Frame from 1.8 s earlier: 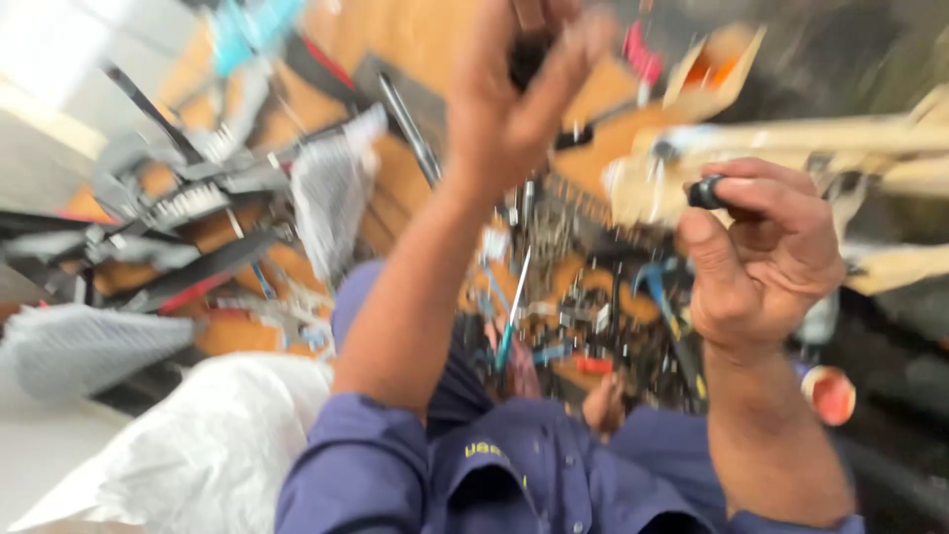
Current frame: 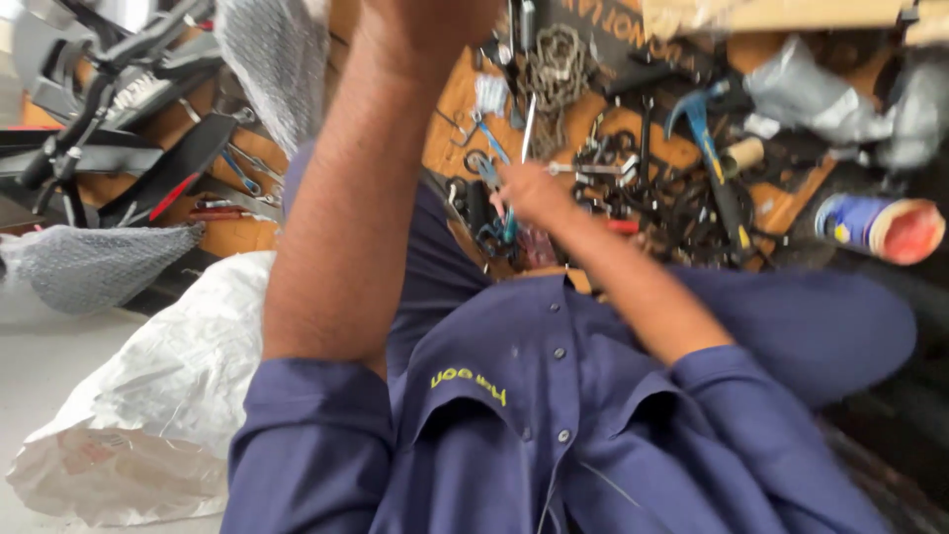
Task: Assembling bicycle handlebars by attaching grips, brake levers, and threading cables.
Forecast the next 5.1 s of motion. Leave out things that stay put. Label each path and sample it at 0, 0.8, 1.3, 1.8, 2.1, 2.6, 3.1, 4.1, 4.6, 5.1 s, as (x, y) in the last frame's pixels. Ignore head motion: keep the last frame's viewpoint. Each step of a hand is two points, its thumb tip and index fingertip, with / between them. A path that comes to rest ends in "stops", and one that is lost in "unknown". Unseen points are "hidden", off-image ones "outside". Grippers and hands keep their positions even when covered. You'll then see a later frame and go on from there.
black handlebar with brake levers: hidden outside (481, 22) (477, 36) (462, 25) (478, 15) (479, 20) hidden hidden outside
pink-handled pliers: (501, 193) (510, 184) (665, 179) outside hidden outside hidden (534, 202) (523, 218) (523, 218)
right hand: (503, 185)/(507, 176) (505, 164)/(513, 156) (640, 205)/(640, 164) outside unknown

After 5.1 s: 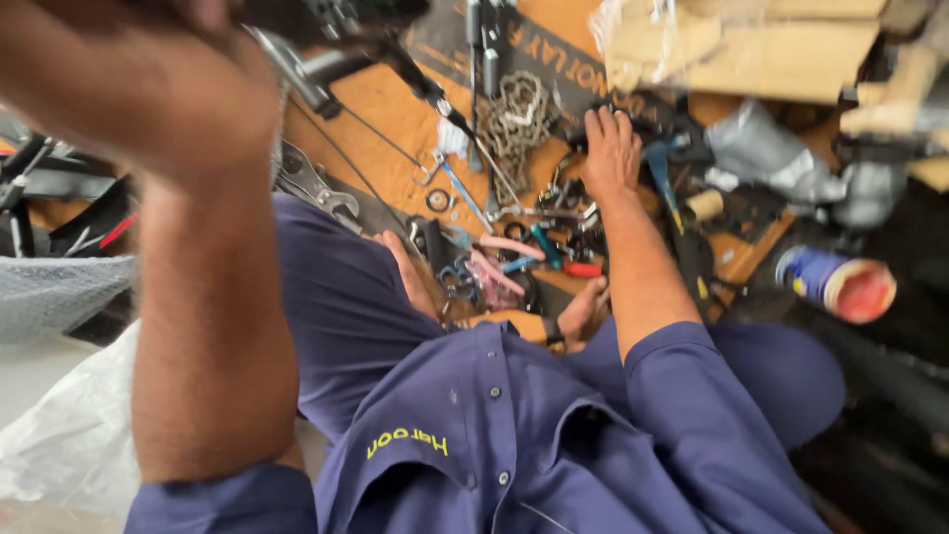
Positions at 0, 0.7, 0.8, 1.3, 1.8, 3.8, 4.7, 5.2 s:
black handlebar with brake levers: (329, 44) (381, 137) (411, 140) (404, 147) (376, 110) (384, 180) (301, 134) (325, 197)
black rubber grip: hidden outside outside (501, 50) hidden (373, 146) (168, 88) (239, 201)
small black end plug: hidden outside (472, 17) hidden hidden hidden hidden hidden
left hand: outside (467, 77)/outside (526, 61)/(492, 19) (502, 64)/outside outside (469, 170)/(428, 136) (319, 124)/(250, 79) (338, 237)/(288, 156)
right hand: (592, 145)/(591, 115) outside outside unknown

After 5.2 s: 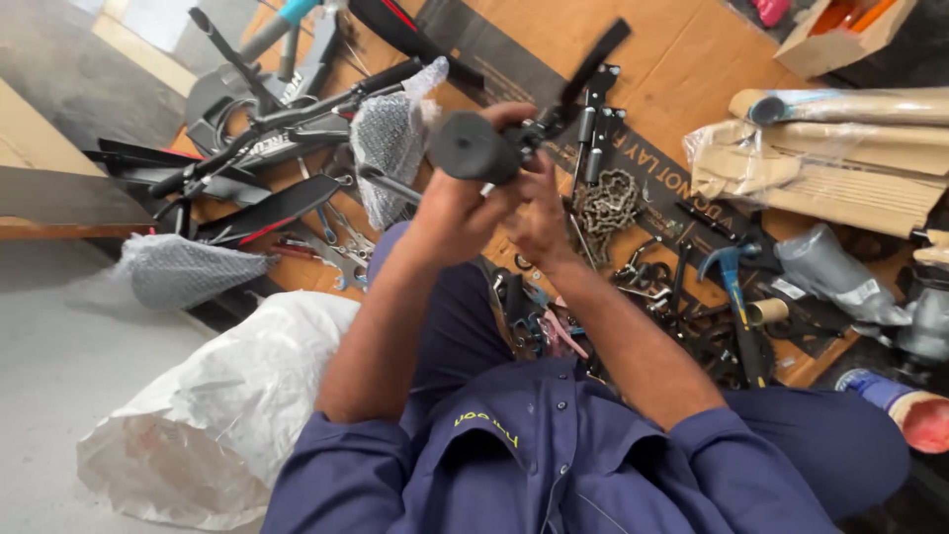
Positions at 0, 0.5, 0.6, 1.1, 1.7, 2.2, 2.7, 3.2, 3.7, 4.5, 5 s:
black handlebar with brake levers: (497, 178) (494, 184) (493, 183) (496, 175) (477, 140) (507, 153) (532, 187) (529, 201) (534, 201) (539, 208) (544, 210)
black rubber grip: (474, 148) (474, 174) (473, 169) (460, 153) (426, 189) (455, 170) (551, 149) (550, 163) (562, 173) (576, 194) (590, 195)
small metal hex key: hidden hidden hidden hidden hidden (512, 254) (590, 191) (568, 215) hidden hidden hidden
left hand: (530, 192)/(523, 122) (547, 158)/(520, 125) (545, 149)/(513, 121) (510, 190)/(493, 111) (507, 185)/(455, 117) (513, 176)/(471, 119) (546, 197)/(531, 127) (542, 207)/(527, 152) (546, 215)/(533, 157) (558, 231)/(546, 168) (563, 227)/(551, 164)
right hand: (488, 201)/(514, 158) (489, 157)/(477, 140) (508, 138)/(484, 137) (509, 180)/(528, 149) (509, 245)/(507, 238) (526, 259)/(519, 249) (586, 204)/(589, 185) (573, 186)/(588, 179) (577, 192)/(582, 185) (588, 215)/(582, 205) (609, 219)/(612, 203)

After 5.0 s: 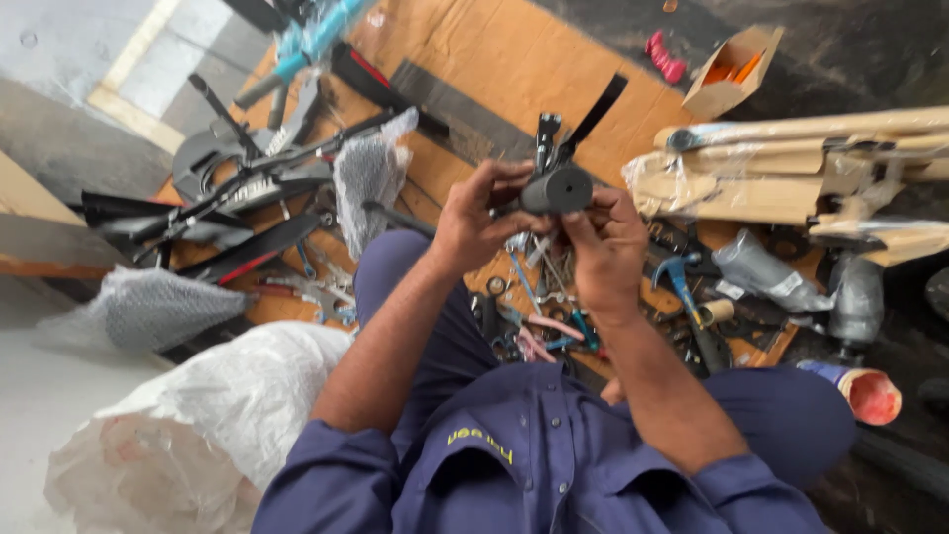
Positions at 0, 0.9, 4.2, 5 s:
black handlebar with brake levers: (522, 208) (516, 199) (471, 161) (440, 160)
black rubber grip: (559, 191) (555, 162) hidden hidden
left hand: (539, 221)/(525, 168) (536, 212)/(525, 154) (492, 105)/(498, 104) (452, 107)/(463, 100)
right hand: (577, 207)/(578, 196) (591, 156)/(585, 149) (498, 319)/(501, 319) (510, 312)/(511, 299)

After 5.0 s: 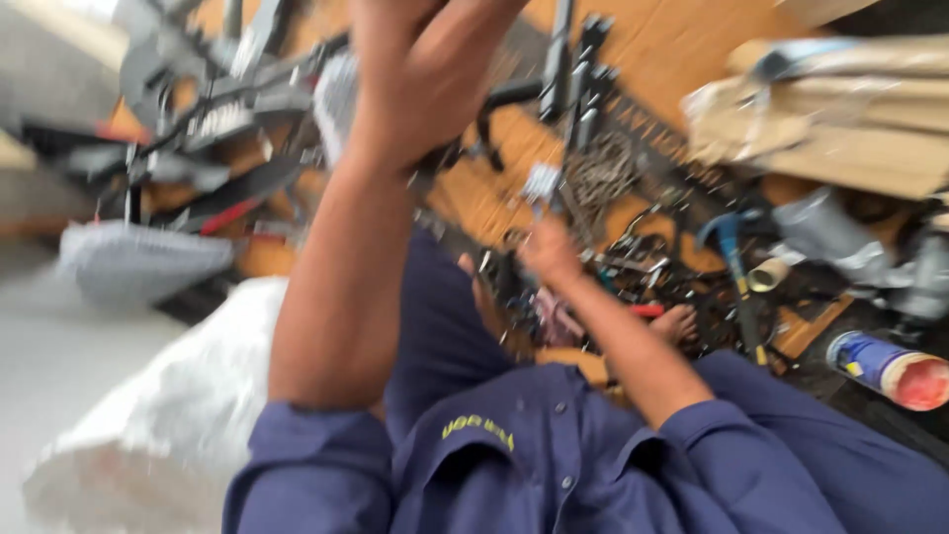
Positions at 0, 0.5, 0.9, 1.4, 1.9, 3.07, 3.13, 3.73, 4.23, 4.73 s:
black handlebar with brake levers: (452, 111) (506, 115) (560, 119) (647, 124) (646, 153) hidden hidden hidden (651, 112) (647, 87)
pink-handled pliers: (552, 306) (552, 306) (552, 306) (552, 306) (552, 306) (552, 306) (566, 296) (593, 255) (646, 272) hidden
small black end plug: hidden (504, 228) (517, 228) (891, 141) (908, 178) hidden hidden hidden outside outside
right hand: (521, 245)/(524, 228) (504, 249)/(503, 244) (520, 217)/(525, 204) (901, 171)/outside (911, 207)/outside (589, 270)/(596, 256) (576, 296)/(583, 278) (584, 266)/(588, 246) outside outside

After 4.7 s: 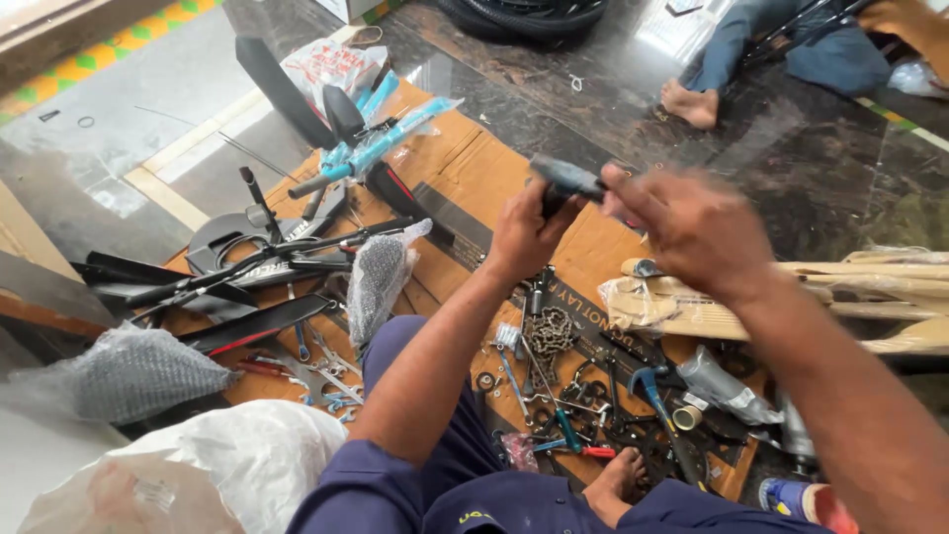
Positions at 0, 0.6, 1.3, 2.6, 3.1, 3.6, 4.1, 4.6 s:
black handlebar with brake levers: (537, 230) (504, 238) (488, 263) (546, 248) (532, 254) (575, 226) (535, 235) (533, 235)
pink-handled pliers: (601, 190) (635, 261) (528, 409) (541, 426) stops
black rubber grip: hidden hidden hidden (676, 194) (642, 180) (610, 170) (560, 177) (561, 167)
small black end plug: (560, 189) (552, 174) hidden (564, 228) hidden hidden hidden hidden
left hand: (588, 202)/(571, 195) (493, 249)/(516, 226) (503, 322)/(498, 243) (582, 230)/(580, 212) (586, 243)/(590, 201) (633, 220)/(614, 139) (587, 215)/(574, 173) (559, 222)/(556, 183)
right hand: (670, 192)/(656, 183) (619, 293)/(629, 262) (534, 449)/(527, 412) (682, 198)/(726, 158) (623, 201)/(709, 135) (594, 166)/(591, 103) (491, 213)/(531, 151) (513, 157)/(532, 119)

